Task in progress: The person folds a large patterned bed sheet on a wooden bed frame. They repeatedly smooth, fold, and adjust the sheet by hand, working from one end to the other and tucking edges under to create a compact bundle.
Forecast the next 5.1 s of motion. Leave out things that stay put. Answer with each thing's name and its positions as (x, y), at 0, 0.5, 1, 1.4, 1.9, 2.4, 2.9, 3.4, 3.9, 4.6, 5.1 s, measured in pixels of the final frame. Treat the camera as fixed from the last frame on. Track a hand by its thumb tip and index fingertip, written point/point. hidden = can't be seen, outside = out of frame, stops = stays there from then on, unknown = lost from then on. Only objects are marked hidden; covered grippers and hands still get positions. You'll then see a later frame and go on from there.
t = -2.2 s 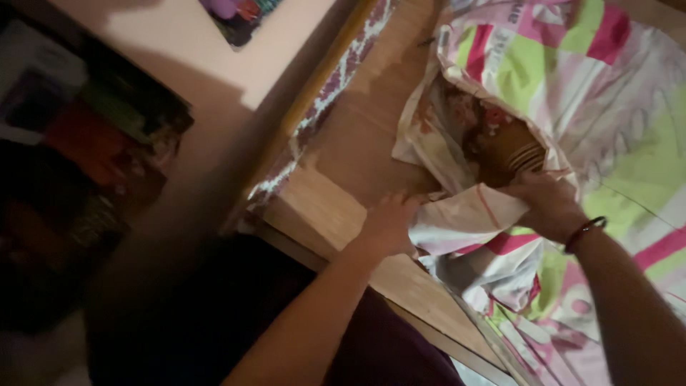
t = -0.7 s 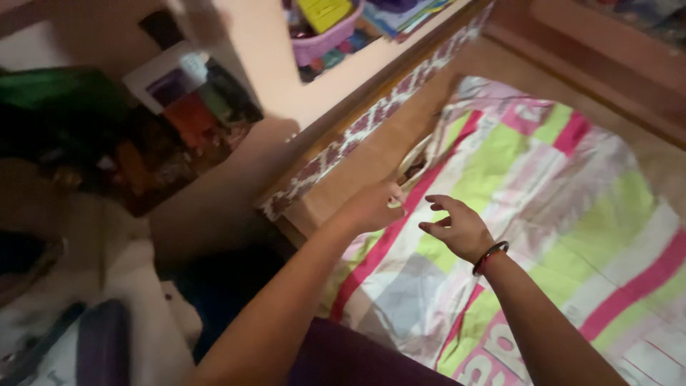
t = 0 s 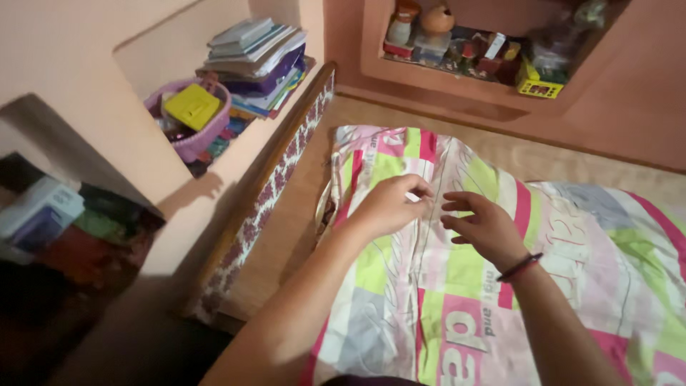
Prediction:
left hand: (428, 206)/(430, 194) (571, 244)/(566, 235) outside outside outside outside outside unknown
right hand: (447, 220)/(446, 199) (589, 269)/(593, 244) outside outside outside outside outside unknown

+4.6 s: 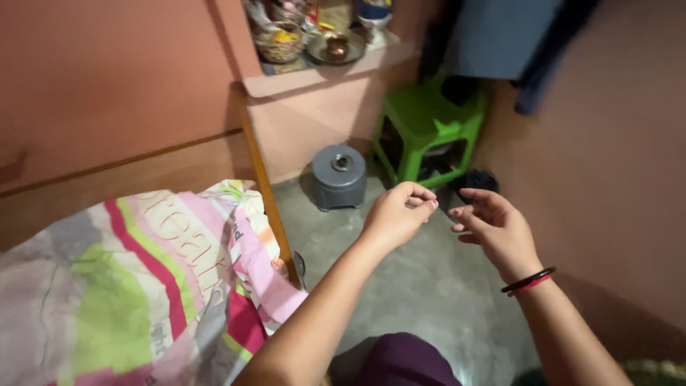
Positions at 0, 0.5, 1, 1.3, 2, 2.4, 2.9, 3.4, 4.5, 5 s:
left hand: (434, 203)/(429, 200) (419, 146)/(411, 145) (338, 128)/(335, 130) (283, 117)/(281, 119) (199, 113)/(191, 118) (156, 135)/(154, 135) (105, 175)/(106, 180) (135, 196)/(135, 213) (159, 194)/(148, 204) (156, 189)/(144, 206)
right hand: (464, 211)/(463, 193) (445, 134)/(435, 124) (365, 119)/(355, 112) (306, 108)/(300, 101) (213, 64)/(207, 63) (172, 80)/(170, 85) (135, 125)/(136, 129) (155, 176)/(158, 178) (172, 206)/(173, 207) (178, 216)/(188, 218)

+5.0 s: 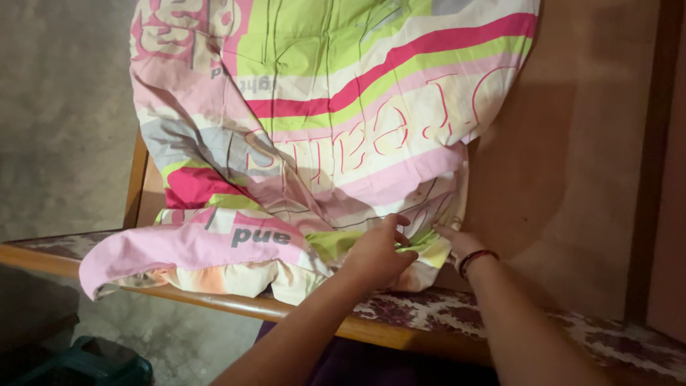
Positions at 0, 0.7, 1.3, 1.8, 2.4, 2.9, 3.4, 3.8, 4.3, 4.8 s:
pink, green and white patterned bed sheet: (322, 129) (319, 137) (309, 131) (321, 118) (347, 135) (351, 126) (328, 34) stops
left hand: (413, 258)/(403, 222) (428, 280)/(419, 230) (414, 268)/(411, 217) (380, 287)/(388, 236) (384, 312)/(394, 283) (405, 313)/(412, 283) (291, 288)/(298, 259) (93, 295)/(117, 265) (66, 258)/(94, 236) (58, 165)/(89, 151)
right hand: (434, 225)/(435, 231) (456, 201)/(446, 192) (463, 205)/(455, 191) (479, 167)/(466, 168) (560, 248)/(554, 249) (556, 276)/(552, 277) (437, 224)/(439, 219) (266, 221)/(277, 219) (249, 194)/(256, 194) (249, 121)/(258, 119)

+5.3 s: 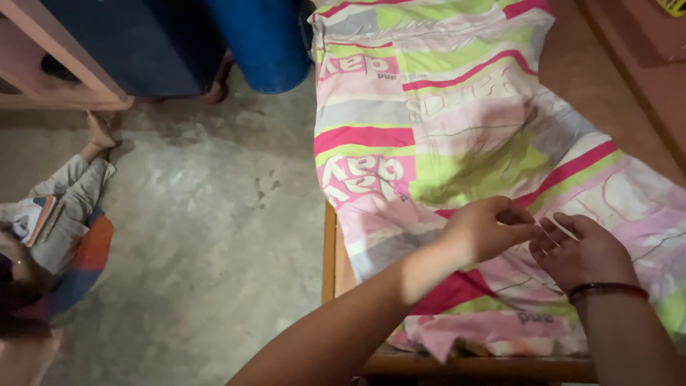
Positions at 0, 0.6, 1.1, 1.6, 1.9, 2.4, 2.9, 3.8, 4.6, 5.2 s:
left hand: (538, 230)/(525, 220) (500, 240)/(499, 234) (464, 312)/(469, 301) (392, 259)/(396, 254) (329, 218)/(336, 214) (279, 174)/(289, 171) (318, 116)/(325, 115) outside outside outside
right hand: (565, 220)/(556, 220) (570, 267)/(563, 263) (553, 345)/(544, 335) (473, 285)/(466, 279) (401, 235)/(398, 233) (354, 196)/(354, 198) (388, 111)/(388, 113) (342, 3)/(343, 6) outside outside

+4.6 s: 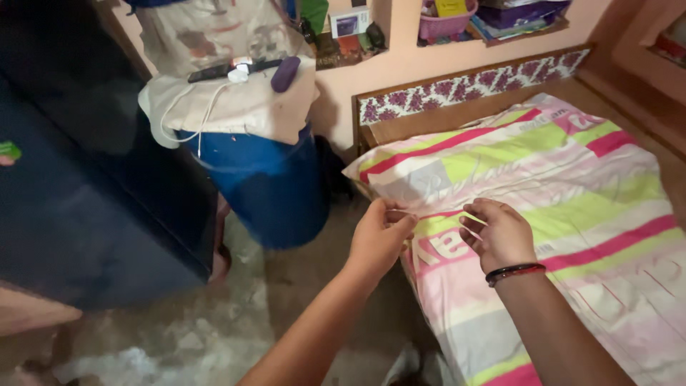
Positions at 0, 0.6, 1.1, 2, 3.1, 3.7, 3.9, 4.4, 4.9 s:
pink, green and white patterned bed sheet: (547, 225) (547, 225) (547, 225) (547, 225) (547, 225) (442, 92) (451, 108) (453, 107) (456, 103)
left hand: (412, 220)/(404, 210) (407, 126)/(394, 117) (375, 88)/(363, 81) (364, 50)/(362, 54) (397, 96)/(396, 97) (395, 104)/(394, 106) (396, 102)/(395, 104) (399, 115)/(401, 111) (401, 115)/(405, 115)
right hand: (477, 205)/(478, 204) (449, 109)/(448, 111) (433, 79)/(432, 81) (421, 62)/(419, 67) (419, 119)/(429, 117) (414, 139)/(414, 130) (414, 137)/(418, 135) (414, 122)/(418, 122) (419, 117)/(423, 116)

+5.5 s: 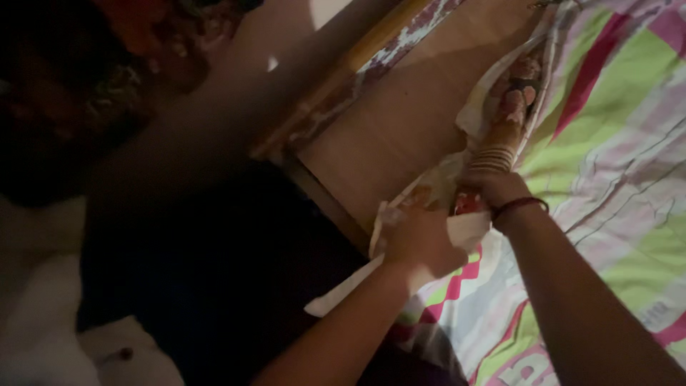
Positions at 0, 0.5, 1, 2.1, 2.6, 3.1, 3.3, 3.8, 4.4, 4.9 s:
pink, green and white patterned bed sheet: (600, 204) (585, 166) (684, 298) stops
brown floral blanket: (498, 145) (508, 95) hidden hidden hidden hidden hidden hidden hidden hidden
left hand: (470, 250)/(446, 225) (461, 205)/(435, 164) (367, 185)/(343, 162) unknown
right hand: (494, 163)/(496, 162) (496, 114)/(495, 107) (427, 106)/(420, 101) outside unknown

